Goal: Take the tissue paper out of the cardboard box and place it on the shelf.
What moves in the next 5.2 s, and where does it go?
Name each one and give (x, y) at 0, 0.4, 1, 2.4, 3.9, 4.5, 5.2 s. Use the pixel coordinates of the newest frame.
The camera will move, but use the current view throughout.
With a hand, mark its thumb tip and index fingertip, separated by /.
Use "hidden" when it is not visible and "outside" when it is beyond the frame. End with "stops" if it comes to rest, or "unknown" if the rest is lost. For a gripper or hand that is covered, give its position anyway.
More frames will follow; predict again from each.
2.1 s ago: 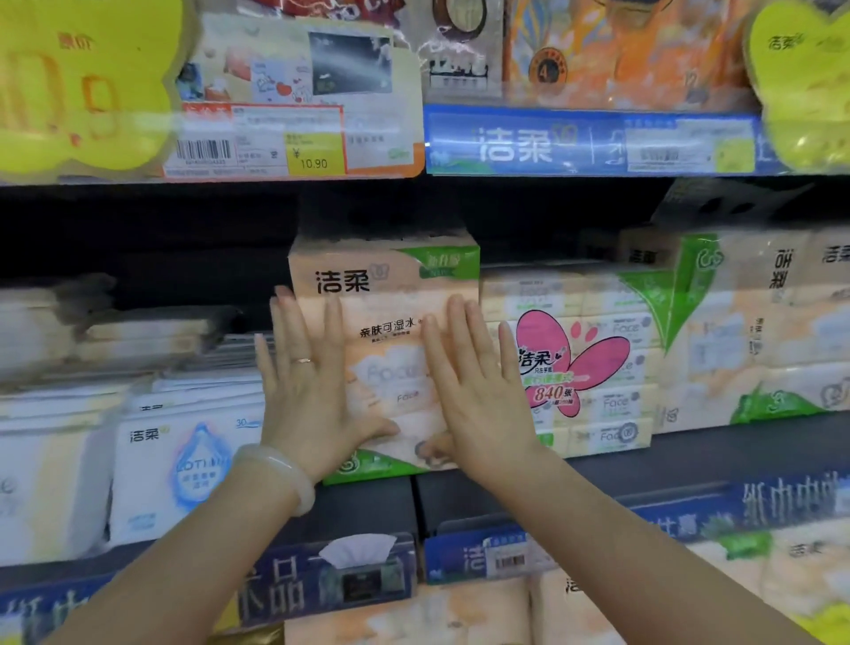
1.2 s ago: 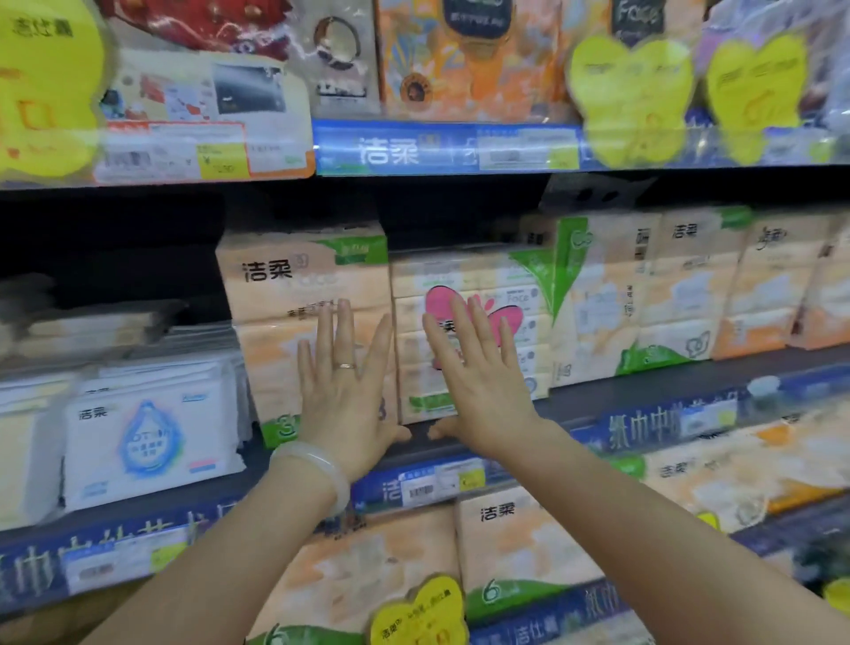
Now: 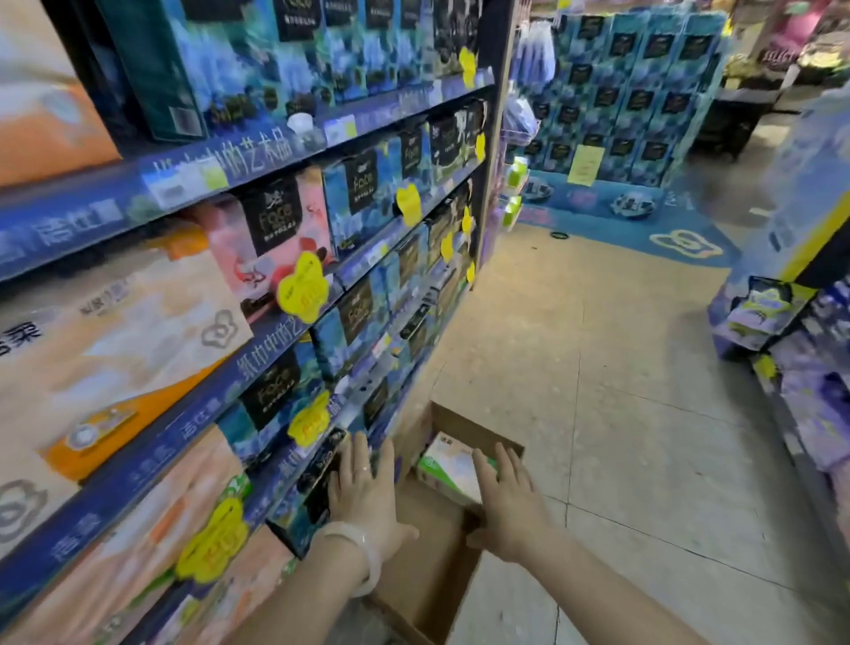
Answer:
peach and green tissue 3-pack: (454, 469) (454, 469) (453, 460) (431, 394) outside hidden hidden
left hand: (417, 518)/(384, 432) (426, 453)/(402, 417) (457, 463)/(433, 478) (433, 386)/(409, 401) unknown
right hand: (463, 532)/(475, 440) (472, 458)/(477, 418) (458, 468)/(465, 446) (432, 389)/(437, 386) outside outside outside

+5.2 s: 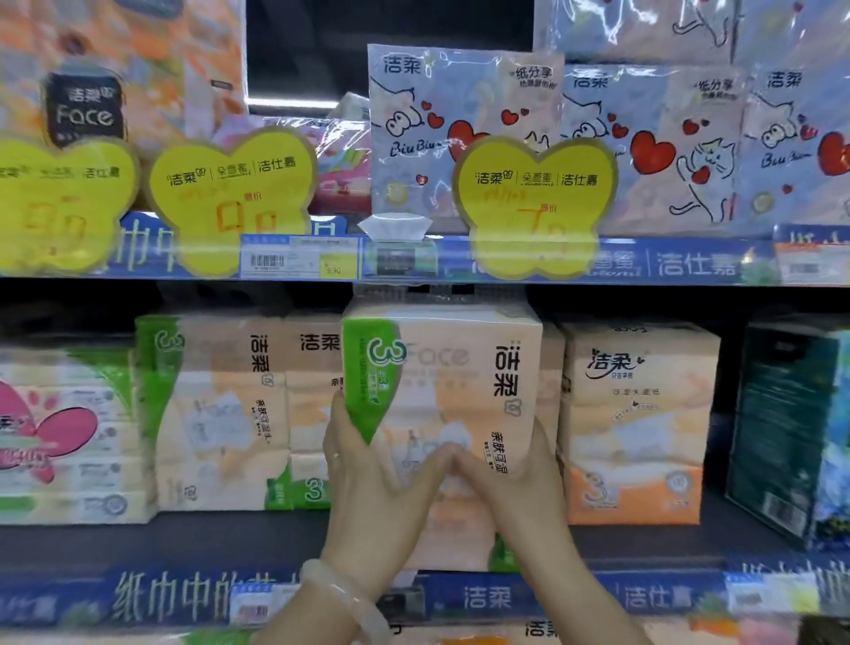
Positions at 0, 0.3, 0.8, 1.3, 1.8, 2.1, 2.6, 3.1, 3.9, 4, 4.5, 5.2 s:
peach and green tissue 3-pack: (442, 436) (383, 433) (352, 447) (316, 468) (350, 439) (342, 438) (340, 438) (240, 439) (284, 438) (283, 438) (276, 437) (306, 434)
left hand: (458, 447)/(353, 376) (468, 432)/(310, 388) (453, 425)/(286, 392) (235, 425)/(228, 395) (275, 397)/(303, 399) (284, 398)/(295, 393) (286, 410)/(292, 403) (174, 407)/(175, 415) (224, 413)/(245, 415) (225, 413)/(249, 417) (223, 411)/(240, 421) (253, 430)/(224, 433)
right hand: (452, 451)/(485, 404) (402, 460)/(456, 387) (419, 438)/(418, 435) (307, 506)/(396, 397) (355, 476)/(414, 412) (346, 490)/(392, 420) (348, 506)/(397, 426) (241, 522)/(317, 428) (295, 515)/(356, 435) (295, 516)/(355, 436) (274, 517)/(348, 433) (327, 497)/(369, 437)

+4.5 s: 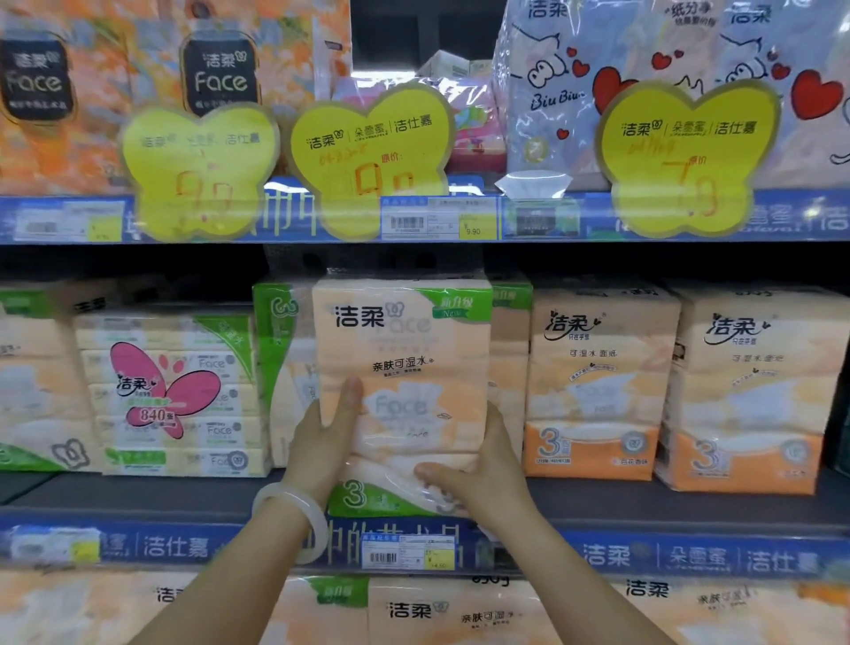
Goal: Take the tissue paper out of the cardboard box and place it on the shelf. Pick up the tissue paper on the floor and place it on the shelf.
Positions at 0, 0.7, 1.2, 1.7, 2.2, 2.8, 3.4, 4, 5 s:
peach and green tissue 3-pack: (402, 398) (429, 397) (472, 399) (491, 406) (486, 402) (396, 443) stops
left hand: (352, 373)/(356, 384) (378, 391)/(339, 395) (417, 393)/(371, 400) (472, 478)/(426, 383) (419, 487)/(443, 378) outside outside outside outside
right hand: (407, 472)/(458, 397) (449, 456)/(478, 402) (483, 452)/(509, 401) (491, 479)/(545, 373) (488, 483)/(490, 381) outside outside outside outside

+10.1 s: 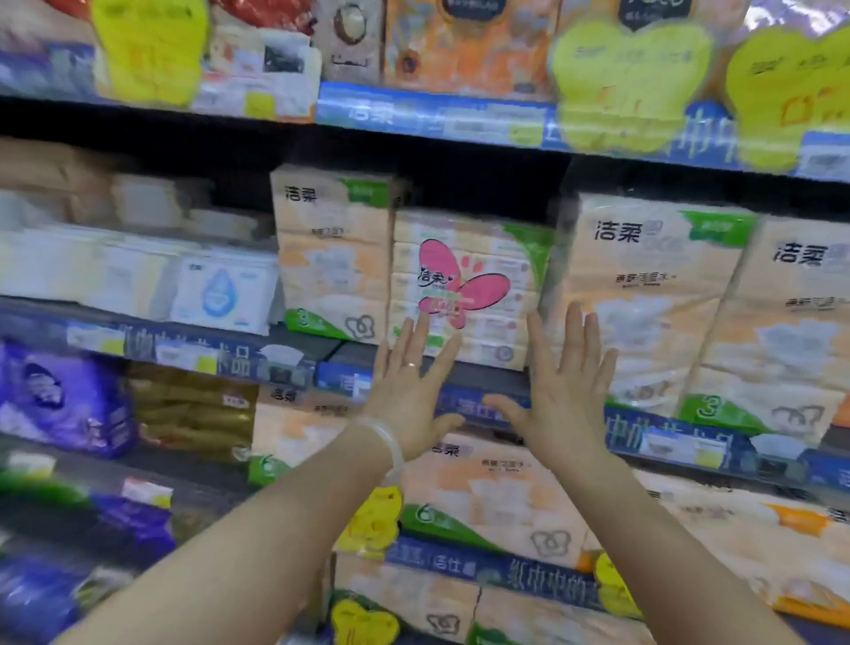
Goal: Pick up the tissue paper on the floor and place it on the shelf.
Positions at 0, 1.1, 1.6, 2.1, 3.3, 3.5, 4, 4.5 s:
left hand: (466, 408)/(458, 325) outside outside outside outside outside outside outside
right hand: (484, 394)/(534, 311) outside outside outside outside outside outside outside

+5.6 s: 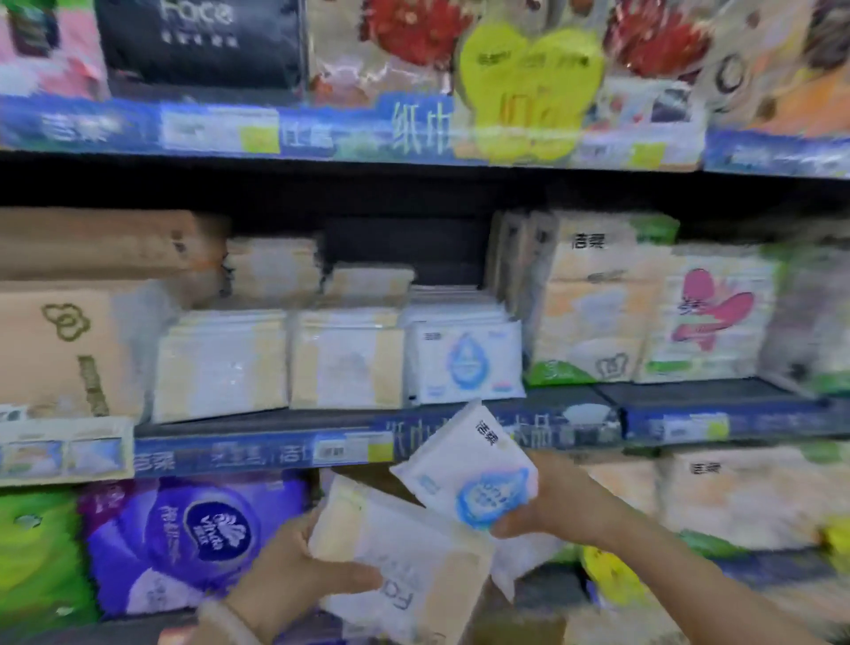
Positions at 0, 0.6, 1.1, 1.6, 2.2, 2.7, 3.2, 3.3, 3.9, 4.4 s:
small yellow and white tissue pack: (401, 565) (419, 418) (318, 353) (306, 348) (332, 347) (338, 353) (338, 374) (338, 373) (331, 314) (342, 370)
small white tissue pack with blue droplet: (481, 495) (516, 364) (460, 323) (467, 373) (468, 371) stops
left hand: (379, 632)/(383, 540) (420, 462)/(386, 418) (314, 381)/(307, 355) (301, 376)/(296, 351) (329, 370)/(316, 351) (330, 370)/(319, 348) (338, 399)/(305, 327) (340, 398)/(315, 324) (329, 309)/(320, 299) (338, 385)/(333, 324)
right hand: (497, 534)/(492, 504) (527, 399)/(519, 371) (478, 350)/(474, 328) (477, 390)/(464, 355) (456, 392)/(446, 319) (394, 368)/(392, 291) (366, 375)/(365, 338) (367, 374)/(365, 330) (355, 351)/(363, 334) (371, 389)/(361, 347)

